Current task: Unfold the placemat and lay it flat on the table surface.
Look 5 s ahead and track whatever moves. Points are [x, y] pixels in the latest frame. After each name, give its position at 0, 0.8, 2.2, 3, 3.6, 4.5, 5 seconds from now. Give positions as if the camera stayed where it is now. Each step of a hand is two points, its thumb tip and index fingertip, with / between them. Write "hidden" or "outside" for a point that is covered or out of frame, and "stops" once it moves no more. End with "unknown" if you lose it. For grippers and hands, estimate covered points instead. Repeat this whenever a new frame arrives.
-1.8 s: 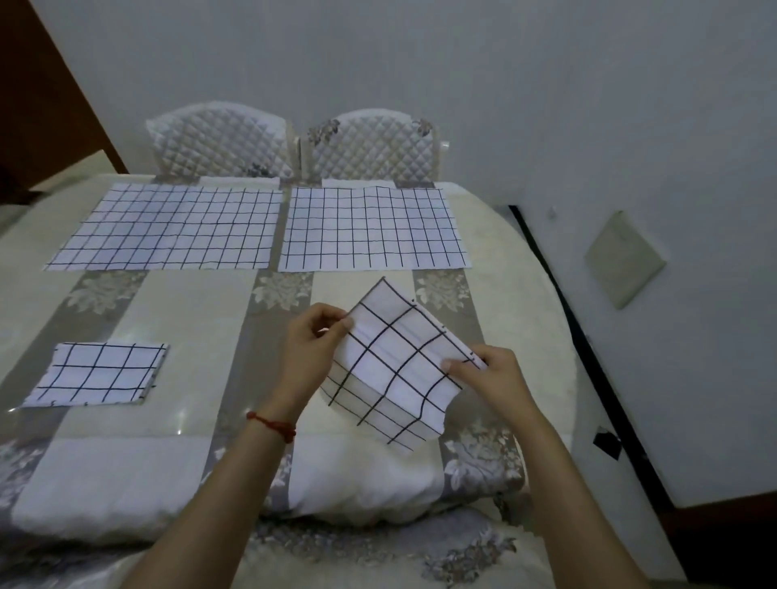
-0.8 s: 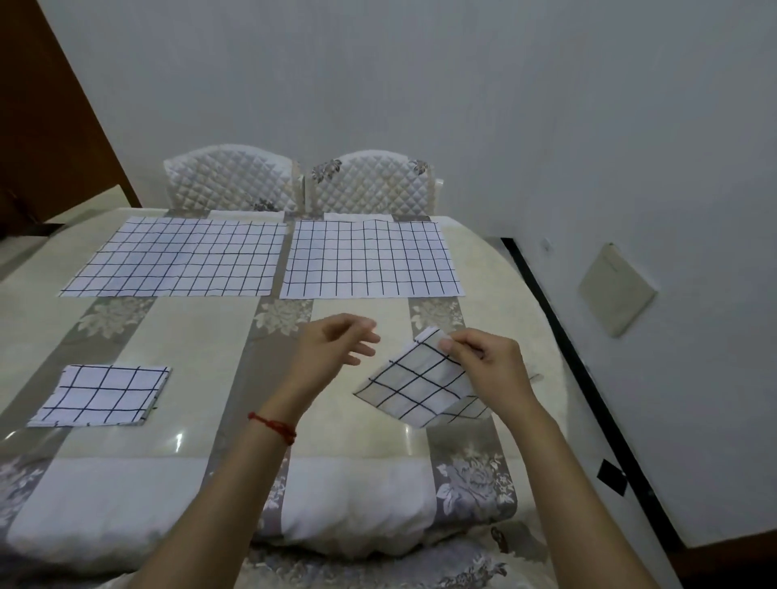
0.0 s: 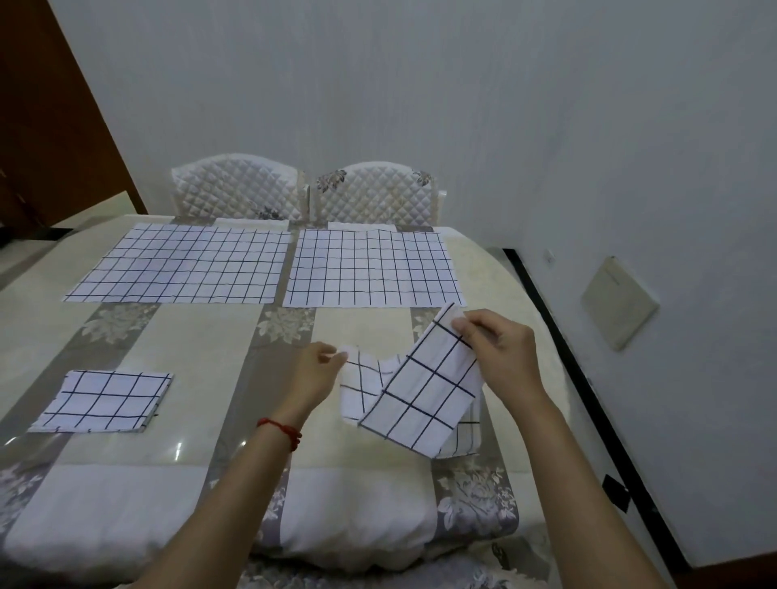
white grid-pattern placemat: [415, 389] [400, 360] [402, 362] [381, 344] [381, 393] [381, 404] [375, 389]
left hand: [348, 351]/[347, 357] [340, 284]/[343, 302] [311, 271]/[311, 272] [253, 360]/[263, 344] [266, 421]/[266, 417] [270, 395]/[255, 414] [287, 353]/[268, 371]
right hand: [455, 320]/[449, 322] [473, 350]/[482, 366] [485, 291]/[494, 304] [523, 374]/[522, 359] [507, 456]/[499, 442] [497, 435]/[499, 447] [490, 411]/[494, 417]

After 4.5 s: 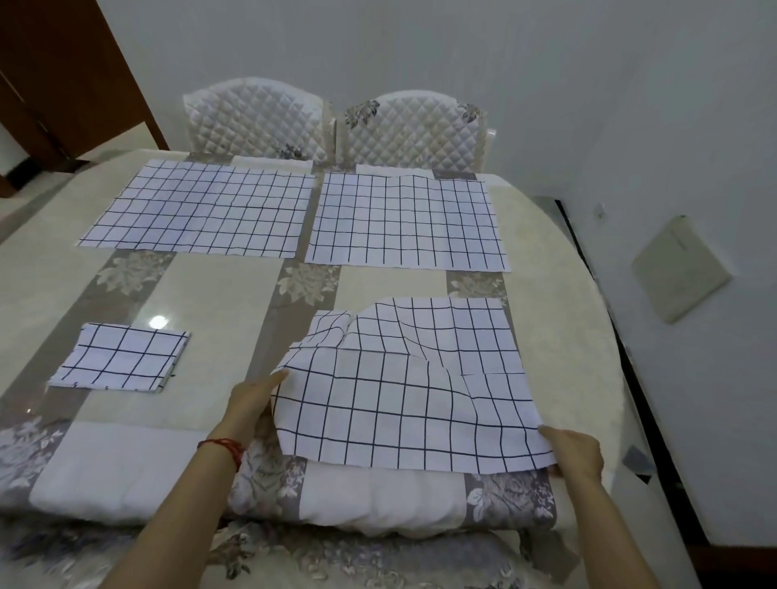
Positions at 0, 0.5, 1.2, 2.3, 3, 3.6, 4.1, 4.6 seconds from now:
white grid-pattern placemat: [410, 383] [403, 366] [404, 373] stops
left hand: [290, 367]/[274, 383] [309, 319]/[288, 335] [294, 332]/[288, 339] [297, 298]/[291, 296] [281, 440]/[260, 446] [406, 362]/[388, 357] [409, 372]/[389, 349] [410, 375]/[388, 343]
right hand: [539, 427]/[541, 442] [533, 398]/[535, 405] [537, 415]/[553, 417] [428, 375]/[438, 355] [425, 375]/[436, 355] [427, 374]/[436, 362] [410, 358]/[414, 335] [397, 332]/[402, 311]

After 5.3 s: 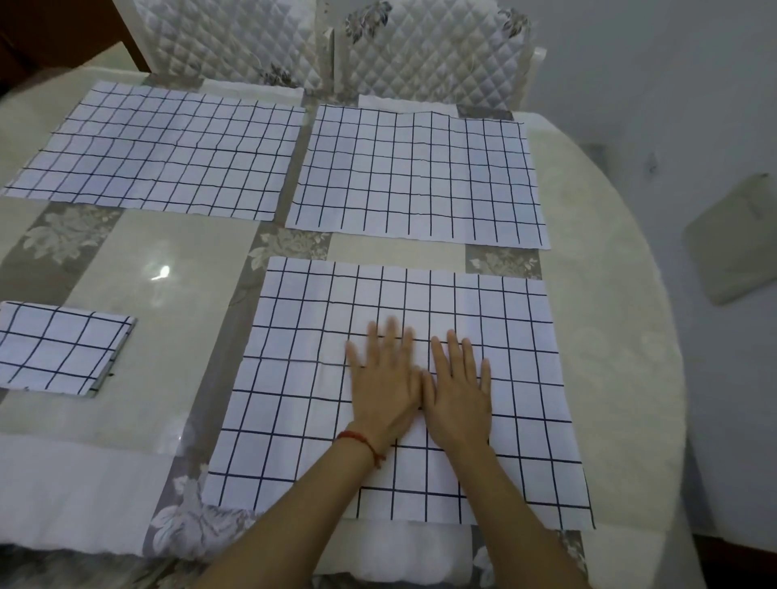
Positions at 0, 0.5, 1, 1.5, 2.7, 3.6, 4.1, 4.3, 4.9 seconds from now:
white grid-pattern placemat: [58, 349] [58, 349] [58, 349] [58, 349] [33, 349] outside outside outside outside
left hand: [417, 358]/[404, 329] [393, 369]/[386, 338] [314, 392]/[282, 355] [129, 407]/[130, 381] outside outside outside outside outside
right hand: [432, 363]/[440, 344] [433, 369]/[439, 337] [429, 371]/[439, 337] [261, 422]/[278, 385] [80, 358]/[114, 323] outside outside outside/[29, 375] outside

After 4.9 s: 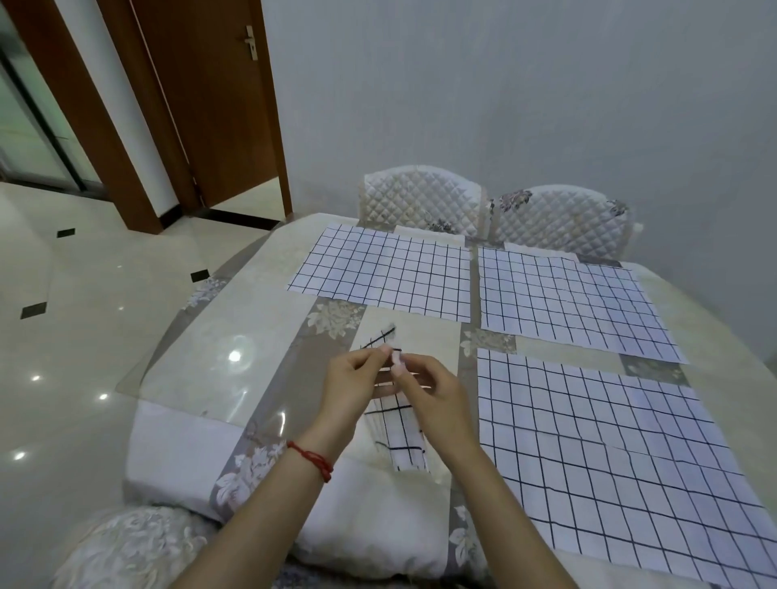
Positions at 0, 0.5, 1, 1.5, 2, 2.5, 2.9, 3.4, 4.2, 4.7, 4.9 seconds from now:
white grid-pattern placemat: [395, 407] [416, 429] [417, 423] [387, 417] [380, 393] [389, 403] [404, 403] [391, 410] [354, 269] [343, 333] [341, 356]
left hand: [388, 345]/[404, 355] [407, 372]/[410, 362] [386, 367]/[392, 376] [361, 347]/[350, 370] [346, 328]/[355, 342] [400, 377]/[399, 374] [397, 387]/[397, 402] [332, 335]/[336, 345] [283, 192]/[283, 192] [265, 336]/[266, 342] [264, 385]/[262, 394]
right hand: [392, 366]/[393, 357] [416, 371]/[414, 381] [427, 378]/[431, 384] [453, 353]/[458, 341] [384, 394]/[384, 417] [405, 358]/[414, 388] [401, 357]/[421, 383] [442, 361]/[447, 366] [435, 216]/[442, 221] [415, 377]/[413, 371] [396, 426]/[394, 422]

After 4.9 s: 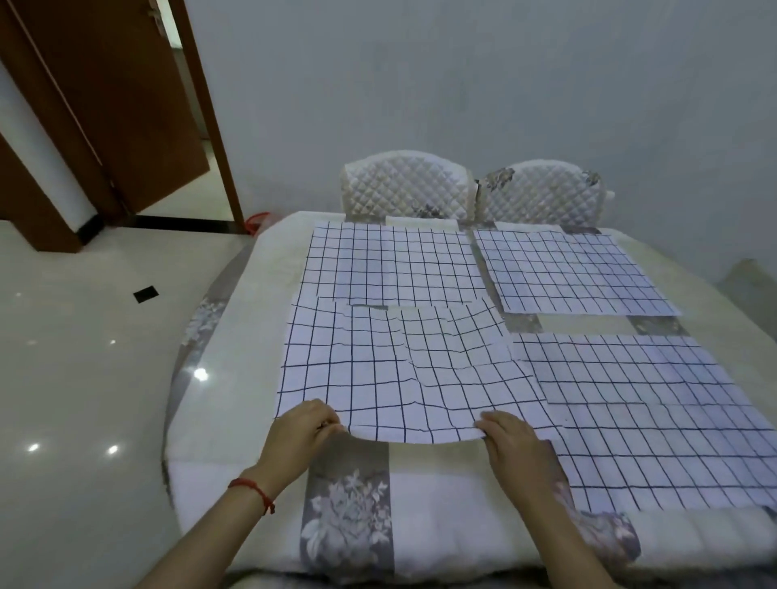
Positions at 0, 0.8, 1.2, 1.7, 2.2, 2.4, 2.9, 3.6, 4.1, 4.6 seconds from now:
white grid-pattern placemat: [407, 370] [394, 394] [393, 401] [393, 401] [394, 404] [394, 406] [396, 419] stops
left hand: [340, 420]/[335, 428] [367, 401]/[354, 385] [356, 419]/[338, 396] [329, 415]/[305, 399] [296, 417]/[269, 412] [285, 413]/[282, 420] [283, 429]/[275, 435] [388, 409]/[380, 396] stops
right hand: [487, 433]/[476, 427] [440, 409]/[442, 392] [443, 425]/[454, 395] [464, 422]/[475, 410] [499, 426]/[525, 426] [512, 428]/[520, 431] [520, 441]/[529, 439] [409, 396]/[410, 374] [403, 356]/[407, 340] [407, 400]/[412, 376]

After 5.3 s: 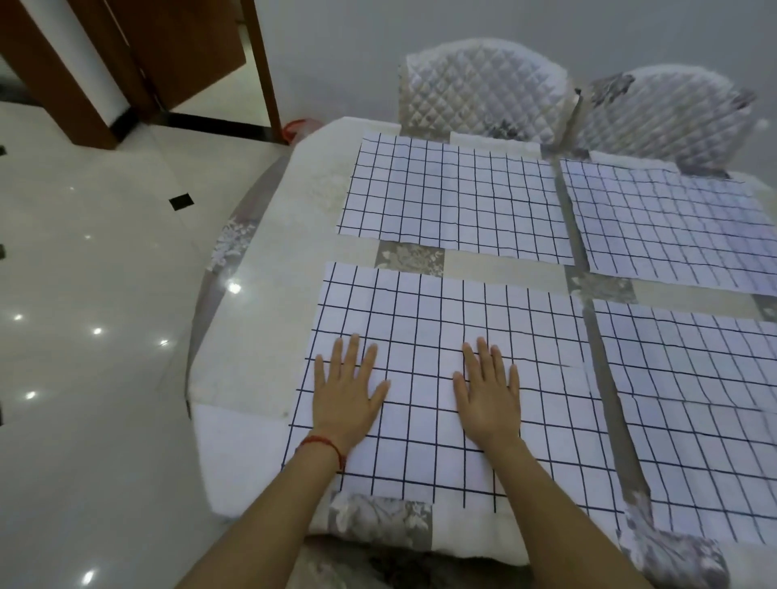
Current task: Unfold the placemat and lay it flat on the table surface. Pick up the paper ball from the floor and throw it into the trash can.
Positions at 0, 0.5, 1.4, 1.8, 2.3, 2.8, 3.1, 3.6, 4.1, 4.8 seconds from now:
left hand: [386, 375]/[370, 353] [228, 430]/[225, 414] outside outside outside outside [30, 165]/[31, 173] [103, 140]/[100, 148] [232, 63]/[230, 69] [349, 58]/[345, 65]
right hand: [459, 373]/[471, 339] [364, 396]/[370, 369] [85, 566]/[107, 551] [108, 486]/[120, 491] [65, 303]/[78, 311] [106, 254]/[117, 266] [153, 221]/[157, 234] [229, 125]/[233, 137] [284, 115]/[283, 126] [399, 94]/[397, 104]

